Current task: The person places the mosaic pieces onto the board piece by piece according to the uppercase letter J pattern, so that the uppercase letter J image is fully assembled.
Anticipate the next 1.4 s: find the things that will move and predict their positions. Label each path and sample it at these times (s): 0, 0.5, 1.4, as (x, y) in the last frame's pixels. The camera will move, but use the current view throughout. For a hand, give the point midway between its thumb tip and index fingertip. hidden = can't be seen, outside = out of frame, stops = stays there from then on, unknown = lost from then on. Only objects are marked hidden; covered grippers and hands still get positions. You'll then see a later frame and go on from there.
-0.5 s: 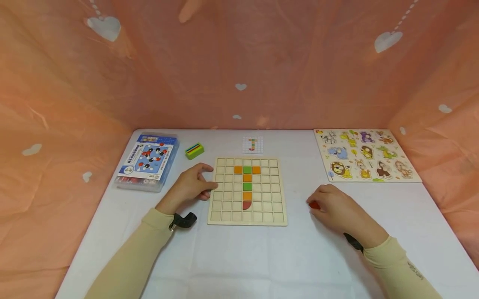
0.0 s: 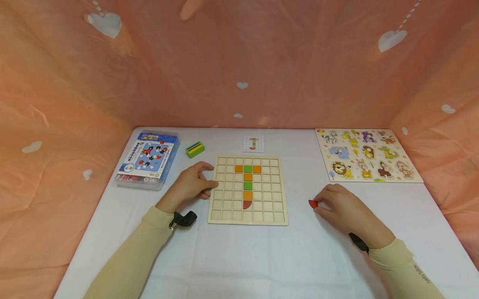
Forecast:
red quarter-circle mosaic piece: (314, 203) (270, 194) (238, 202)
right hand: (312, 206) (268, 198) (237, 206)

